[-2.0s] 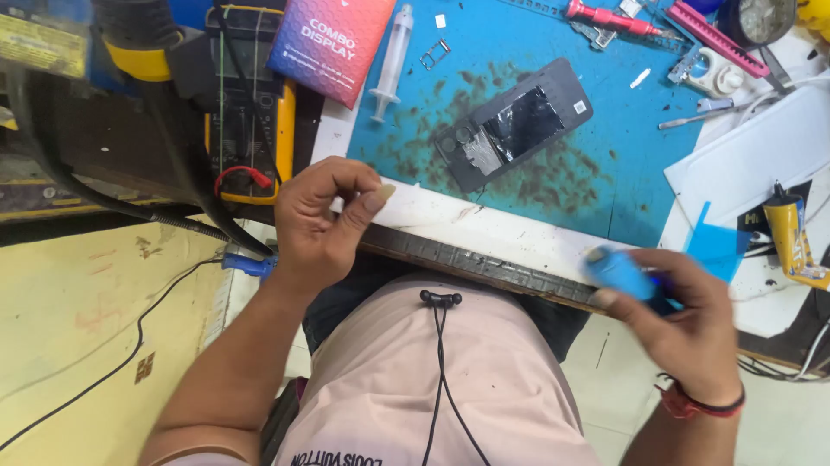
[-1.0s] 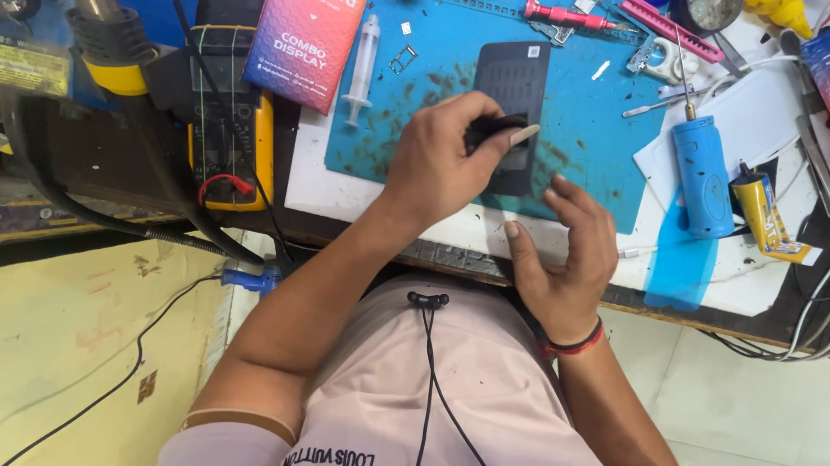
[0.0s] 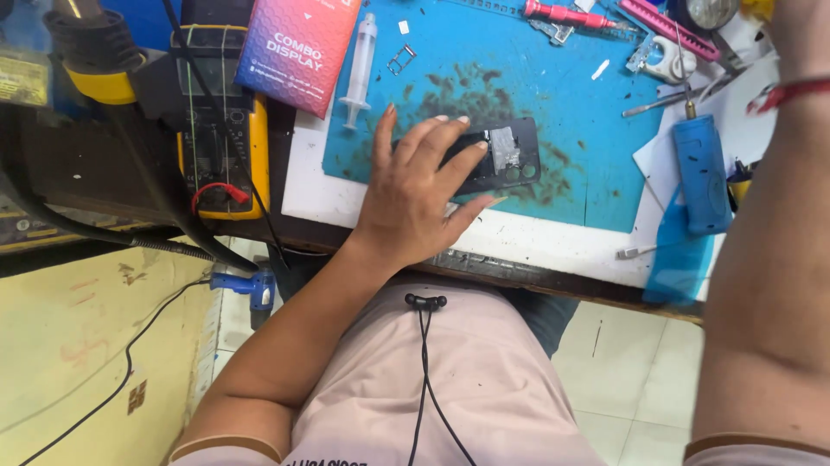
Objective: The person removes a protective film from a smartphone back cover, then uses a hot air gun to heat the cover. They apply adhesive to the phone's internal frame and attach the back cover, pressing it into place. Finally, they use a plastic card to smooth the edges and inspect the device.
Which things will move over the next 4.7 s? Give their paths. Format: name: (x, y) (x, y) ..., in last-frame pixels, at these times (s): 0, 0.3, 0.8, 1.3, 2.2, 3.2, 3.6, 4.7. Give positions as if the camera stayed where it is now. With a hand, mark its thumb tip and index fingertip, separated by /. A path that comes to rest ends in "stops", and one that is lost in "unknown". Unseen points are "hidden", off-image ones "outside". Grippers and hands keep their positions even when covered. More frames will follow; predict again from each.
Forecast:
left hand: (488, 199)/(478, 145) (490, 193)/(479, 138) (488, 188)/(495, 156) stops
right hand: (776, 70)/(798, 45) (757, 77)/(772, 64) (534, 164)/(545, 158) (522, 162)/(519, 154) (490, 193)/(501, 186) (536, 192)/(527, 176) (520, 203)/(514, 186) (543, 158)/(548, 160)

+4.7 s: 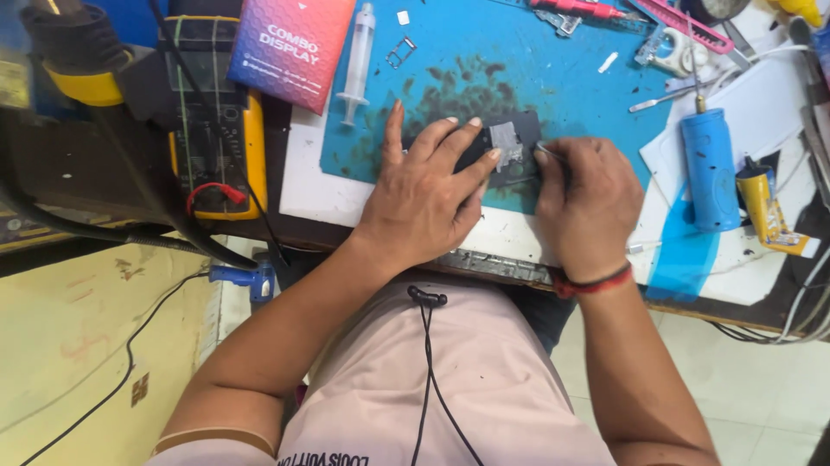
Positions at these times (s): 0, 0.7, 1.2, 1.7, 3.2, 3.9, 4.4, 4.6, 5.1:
blue rotary tool with metal rod: (709, 170) (709, 170) (709, 170) (709, 170) (709, 170) (709, 170) (722, 170) (720, 168) (641, 200)
left hand: (478, 190)/(493, 156) (488, 185)/(495, 149) (492, 196)/(499, 160) (492, 191)/(499, 155) (492, 197)/(498, 163) (487, 195)/(485, 136) (490, 193)/(476, 137) (490, 195)/(472, 137) (486, 192)/(489, 122)
right hand: (543, 156)/(548, 158) (542, 154)/(554, 165) (547, 145)/(558, 159) (539, 129)/(555, 142) (527, 127)/(542, 137) (743, 98)/(748, 89) (702, 178)/(748, 155) (700, 187)/(742, 157) (613, 196)/(635, 176)

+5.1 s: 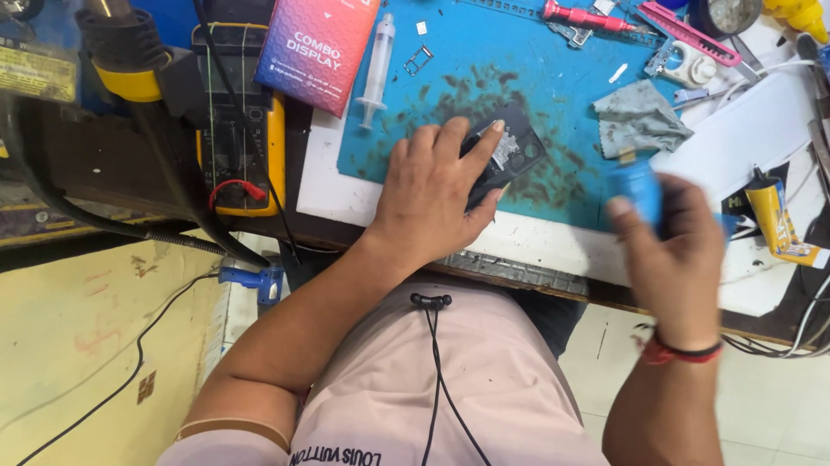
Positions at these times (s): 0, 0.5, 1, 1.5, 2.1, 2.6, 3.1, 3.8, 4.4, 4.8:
blue rotary tool with metal rod: (645, 207) (587, 222) stops
right hand: (617, 203)/(639, 184) (556, 212)/(591, 198) (555, 213)/(590, 195) (556, 215)/(591, 197) stops

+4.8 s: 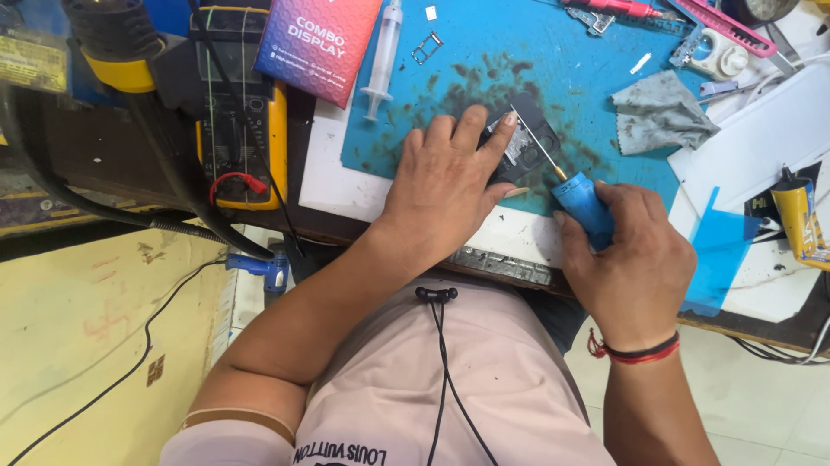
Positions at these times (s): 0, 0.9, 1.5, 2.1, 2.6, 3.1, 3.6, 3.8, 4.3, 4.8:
dark grey phone back cover: (485, 162) (487, 160) (491, 157) (491, 157) (490, 163) (514, 124) (524, 93) (524, 93) (516, 103) (514, 103)
blue rotary tool with metal rod: (594, 219) (593, 218) (609, 218) (596, 284) (642, 249) (664, 242) (642, 244) (605, 245) (554, 221) (549, 226)
left hand: (511, 192)/(510, 121) (511, 190)/(510, 118) (527, 182)/(524, 54) (469, 217)/(461, 213) (511, 203)/(506, 119) (535, 118)/(516, 98) (485, 168)/(469, 106) (477, 164)/(455, 65) (473, 206)/(452, 154) (471, 203)/(454, 153)
right hand: (566, 219)/(599, 193) (566, 216)/(599, 193) (576, 207)/(618, 195) (570, 303)/(584, 267) (615, 245)/(652, 229) (639, 241)/(682, 227) (617, 243)/(660, 228) (578, 245)/(613, 218) (526, 223)/(553, 191) (528, 234)/(550, 201)

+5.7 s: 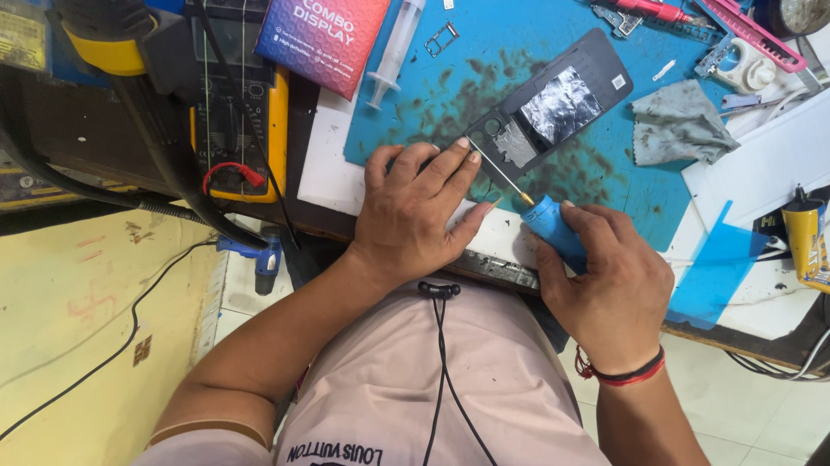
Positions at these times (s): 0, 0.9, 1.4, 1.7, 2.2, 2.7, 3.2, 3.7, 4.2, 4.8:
dark grey phone back cover: (547, 109) (547, 107) (546, 108) (545, 110) (544, 110) (546, 108) (545, 103) (543, 93) (536, 92) (535, 94)
left hand: (485, 207)/(474, 157) (484, 205)/(474, 156) (483, 203)/(473, 157) (483, 206)/(473, 159) (482, 205)/(472, 159) (482, 205)/(470, 161) (484, 204)/(470, 162) (484, 204)/(472, 160) (469, 196)/(456, 104) (466, 180)/(463, 94)

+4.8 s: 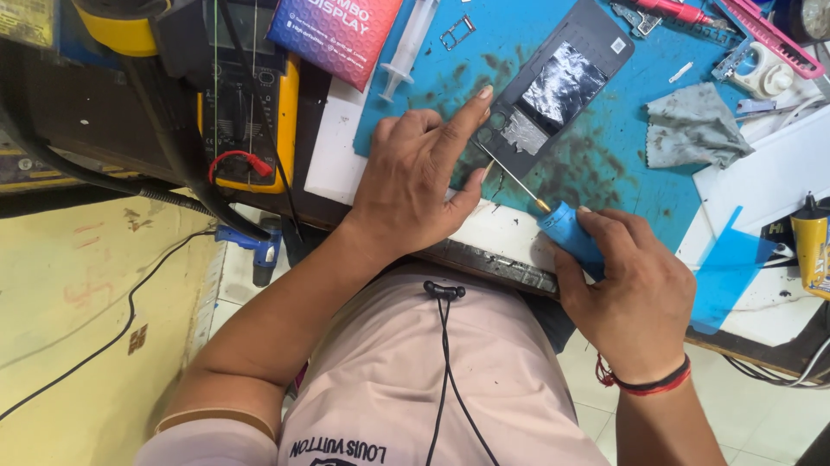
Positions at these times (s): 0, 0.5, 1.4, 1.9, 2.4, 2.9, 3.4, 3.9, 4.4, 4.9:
dark grey phone back cover: (554, 91) (554, 90) (555, 92) (556, 95) (563, 102) (567, 102) (571, 96) (560, 99) stops
blue rotary tool with metal rod: (581, 243) (580, 243) (572, 238) (572, 238) (733, 179) (736, 191) stops
left hand: (477, 176)/(482, 88) (480, 174)/(484, 91) (477, 176)/(485, 92) (476, 178)/(487, 93) (488, 196)/(498, 114) (478, 139)/(527, 61) (479, 132)/(531, 53) (487, 138)/(531, 54) (491, 136)/(534, 65) (484, 138)/(533, 67)
right hand: (558, 250)/(582, 214) (555, 250)/(581, 217) (550, 247)/(572, 212) (550, 251)/(574, 214) (691, 179)/(737, 153) (510, 157)/(508, 140) (509, 150)/(514, 126) (511, 182)/(506, 169) (509, 195)/(499, 166) (525, 199)/(510, 172)

